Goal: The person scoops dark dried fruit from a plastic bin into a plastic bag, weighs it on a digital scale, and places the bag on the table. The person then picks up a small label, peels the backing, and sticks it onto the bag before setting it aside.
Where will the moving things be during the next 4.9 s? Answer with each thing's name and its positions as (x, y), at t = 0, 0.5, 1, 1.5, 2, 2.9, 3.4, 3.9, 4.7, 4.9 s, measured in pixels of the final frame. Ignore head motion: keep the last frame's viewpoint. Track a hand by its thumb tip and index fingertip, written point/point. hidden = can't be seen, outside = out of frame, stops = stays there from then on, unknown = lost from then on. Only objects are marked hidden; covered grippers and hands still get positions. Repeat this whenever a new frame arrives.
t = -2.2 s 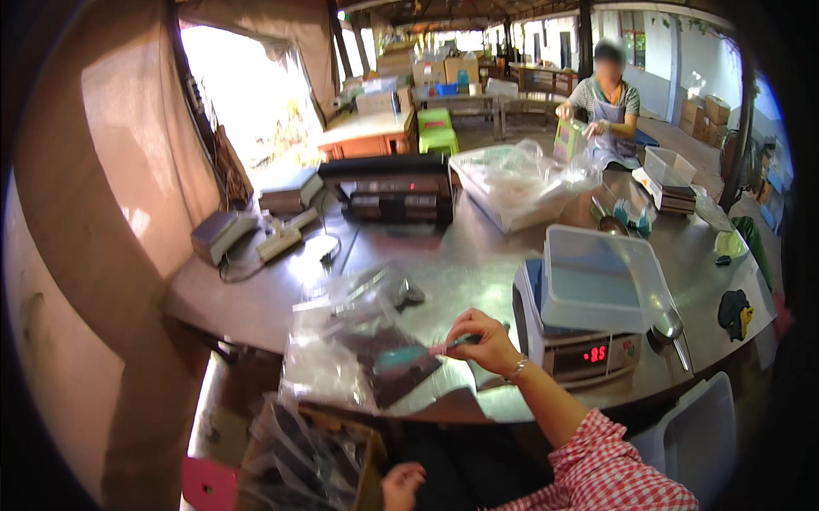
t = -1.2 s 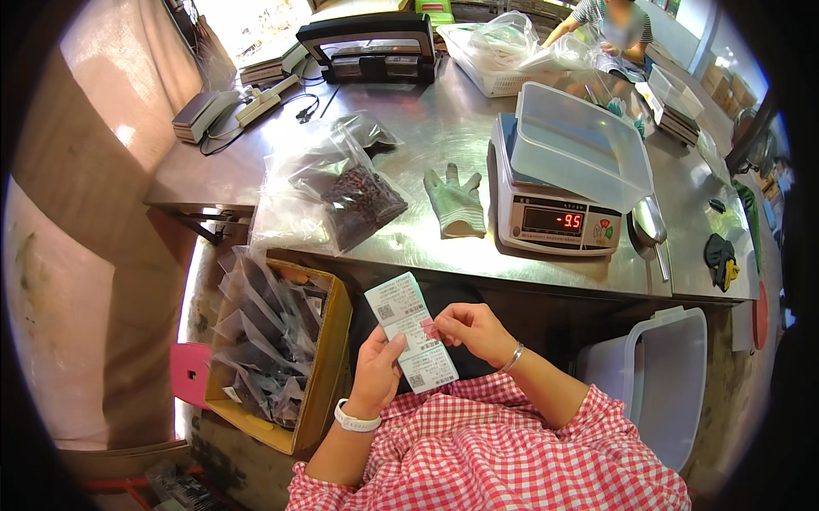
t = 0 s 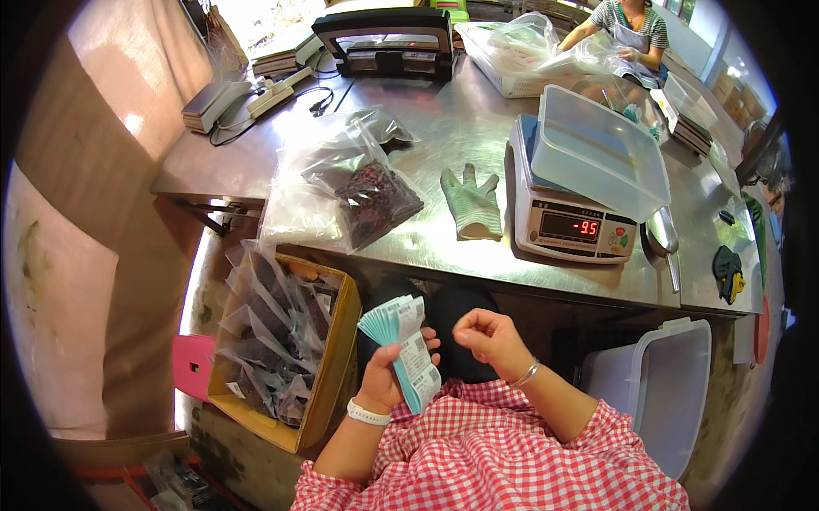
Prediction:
stack of blue-backed labels: (403, 349) (411, 351) (418, 382) (435, 418) (427, 422) (374, 402) (420, 334) (387, 351) (401, 357) (402, 360)
left hand: (395, 347)/(421, 318) (421, 374)/(417, 331) (414, 407)/(424, 353) (443, 401)/(440, 398) (435, 397)/(434, 396) (349, 347)/(363, 352) (363, 334)/(415, 317) (384, 353)/(381, 333) (399, 364)/(393, 343) (403, 369)/(396, 347)
right hand: (457, 336)/(459, 332) (438, 361)/(434, 327) (449, 381)/(453, 365) (454, 406)/(455, 394) (445, 399)/(449, 393) (461, 224)/(465, 224) (433, 350)/(448, 357) (480, 432)/(468, 429) (454, 362)/(449, 341) (447, 359)/(438, 337)

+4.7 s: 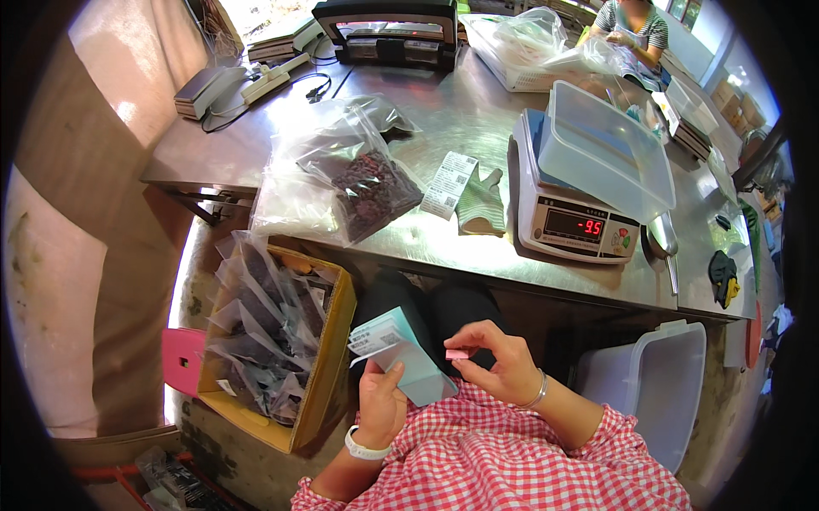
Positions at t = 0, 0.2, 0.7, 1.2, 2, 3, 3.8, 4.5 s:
stack of blue-backed labels: (399, 355) (401, 359) (401, 360) (401, 364) (423, 346) (440, 91) stops
pink binder clip: (456, 354) (449, 352) (445, 355) (446, 356) (439, 335) hidden (451, 93) (451, 93)
label strip with blue backing: (448, 184) (448, 184) (448, 184) (448, 184) (448, 184) (448, 184) (448, 184) (428, 194)
left hand: (399, 364)/(391, 342) (403, 369)/(395, 346) (404, 372)/(397, 350) (405, 374)/(399, 353) (426, 367)/(416, 344) (381, 334)/(378, 316) (386, 348)/(385, 333) (404, 353)/(400, 332)
right hand: (458, 363)/(454, 342) (450, 360)/(441, 337) (444, 365)/(437, 350) (449, 364)/(443, 354) (436, 343)/(433, 336) (453, 162)/(462, 136) (453, 177)/(480, 164) (440, 209)/(442, 162)

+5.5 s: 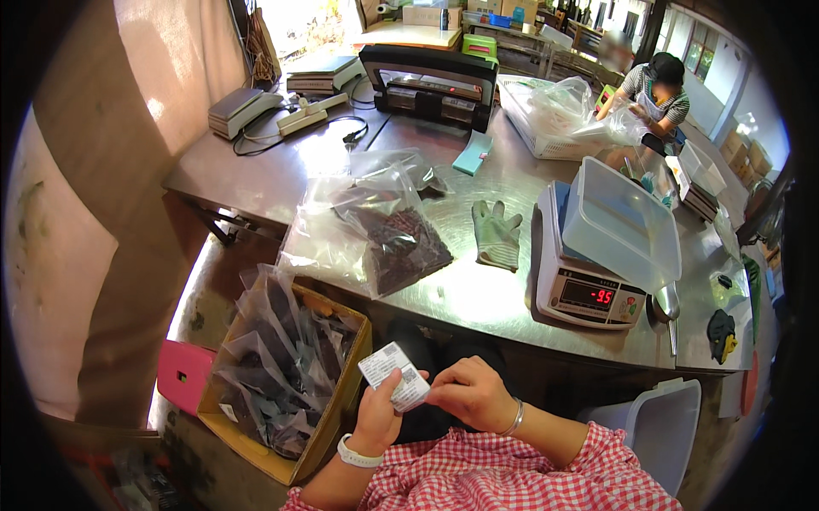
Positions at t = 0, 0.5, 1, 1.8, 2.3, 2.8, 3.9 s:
label strip with blue backing: (393, 376) (367, 365) (382, 368) (384, 370) (386, 372) (383, 382) (348, 447)
bag of dried fruit: (394, 239) (394, 239) (394, 239) (394, 239) (394, 239) (390, 240) (311, 345)
white printed label: hidden (429, 249) (406, 235) (404, 233) (403, 234) (405, 236) (305, 371)
left hand: (392, 369)/(409, 365) (362, 358)/(370, 351) (378, 363)/(390, 359) unknown
right hand: (435, 401)/(433, 398) (443, 250)/(440, 239) (415, 238)/(413, 227) (407, 249)/(410, 218) (396, 280)/(404, 240) (412, 199)/(427, 188) (333, 318)/(330, 321)

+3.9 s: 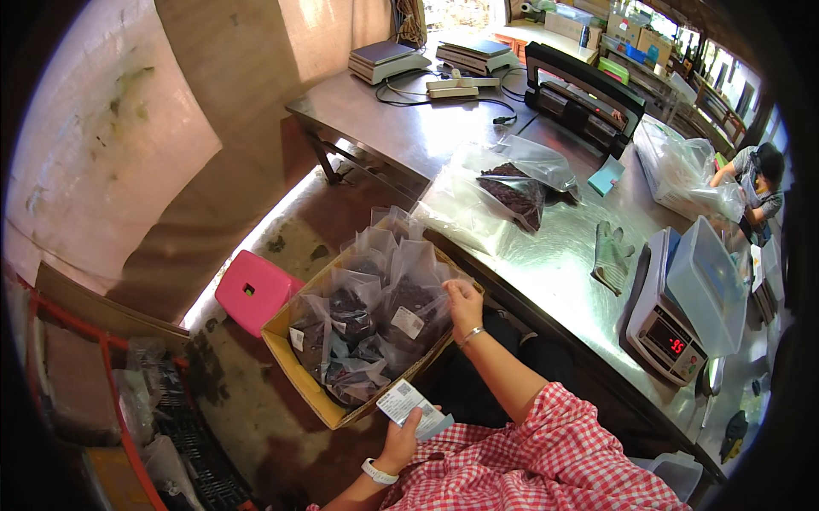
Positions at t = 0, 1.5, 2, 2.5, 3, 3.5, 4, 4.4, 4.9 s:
label strip with blue backing: (413, 410) (439, 345) (534, 346) (525, 361) (536, 362) (528, 339) (529, 339) (546, 350) (549, 364)
bag of dried fruit: (544, 175) (573, 167) (584, 365) (561, 408) (556, 397) (545, 387) (555, 386) (558, 403) (558, 403)
left hand: (417, 408)/(428, 403) (450, 339)/(451, 328) (547, 347)/(552, 331) (536, 359)/(541, 357) (547, 362)/(548, 356) (537, 326)/(541, 327) (536, 323)/(544, 328) (551, 337)/(559, 336) (541, 332)/(555, 339)
right hand: (447, 281)/(442, 283) (611, 147)/(601, 152) (653, 316)/(640, 320) (631, 357)/(623, 357) (601, 347)/(592, 350) (536, 423)/(565, 387) (520, 440)/(528, 411) (578, 383)/(597, 355) (559, 380)/(580, 335)

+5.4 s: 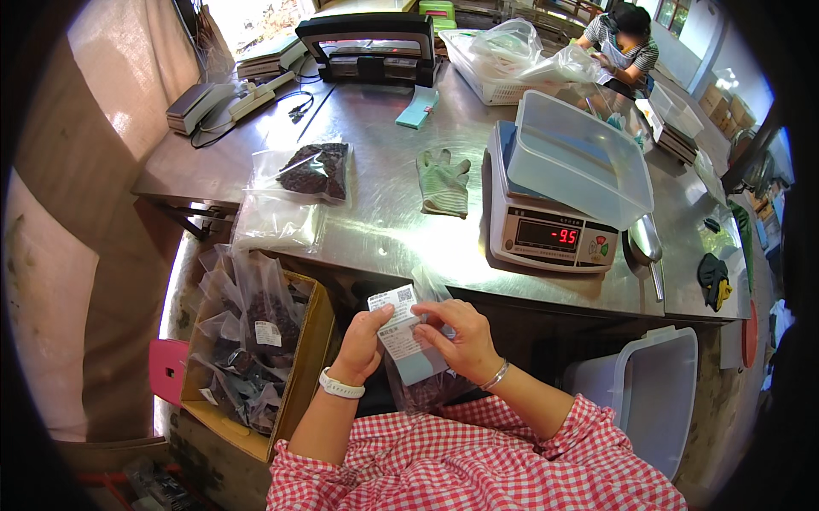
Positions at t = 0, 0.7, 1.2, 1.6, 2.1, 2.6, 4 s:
label strip with blue backing: (406, 333) (398, 313) (397, 293) (402, 294) stops
bag of dried fruit: (431, 368) (432, 347) (430, 344) (433, 342) stops
white printed label: hidden (499, 344) (469, 379) (446, 369) (441, 367) stops
left hand: (387, 307)/(405, 308) (370, 288)/(393, 288) (383, 279)/(399, 277) (389, 274)/(405, 273) stops
right hand: (421, 330)/(419, 311) (513, 329)/(520, 321) (477, 367)/(478, 350) (459, 363)/(464, 350) (453, 363)/(457, 349) (446, 369)/(453, 352) (427, 419)/(421, 381)

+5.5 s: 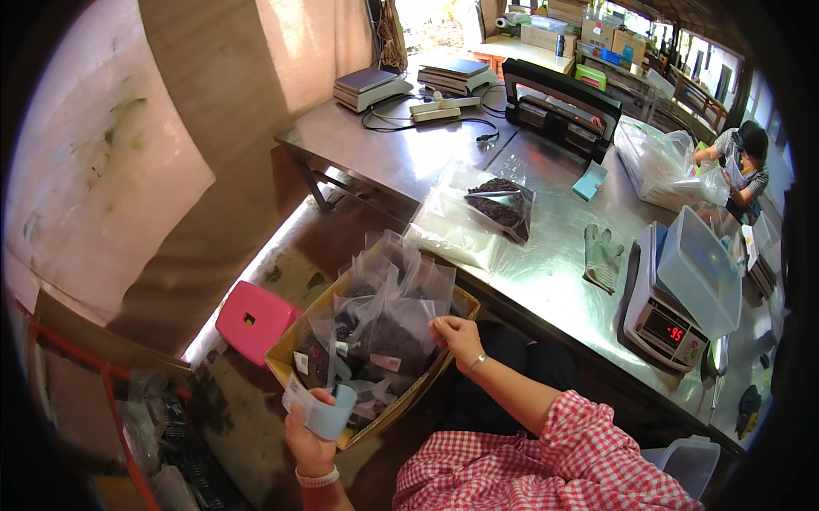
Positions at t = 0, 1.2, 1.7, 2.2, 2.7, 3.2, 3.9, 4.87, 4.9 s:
label strip with blue backing: (320, 409) (504, 326) (536, 382) (542, 296) (585, 257) stops
bag of dried fruit: (399, 342) (436, 319) (436, 319) (436, 319) (436, 319) (436, 319) hidden hidden hidden
bag of dried fruit: (499, 207) (499, 207) (499, 207) (499, 207) (499, 207) (499, 207) (482, 207) (596, 321) (596, 330)
white printed label: hidden (499, 321) (571, 330) (628, 335) (597, 330) (579, 336) (604, 342) (680, 239) (676, 247)
left hand: (286, 405)/(315, 392) (502, 350)/(494, 329) (526, 394)/(529, 380) (542, 290)/(530, 265) (584, 324)/(589, 323) (574, 334)/(573, 333) (448, 194)/(450, 203) (559, 296)/(568, 299) (559, 309)/(568, 312)
right hand: (434, 321)/(427, 328) (511, 326)/(513, 298) (533, 382)/(538, 375) (646, 338)/(641, 341) (590, 353)/(607, 350) (590, 365)/(613, 341) (609, 356)/(618, 345) (641, 324)/(670, 259) (643, 340)/(669, 270)

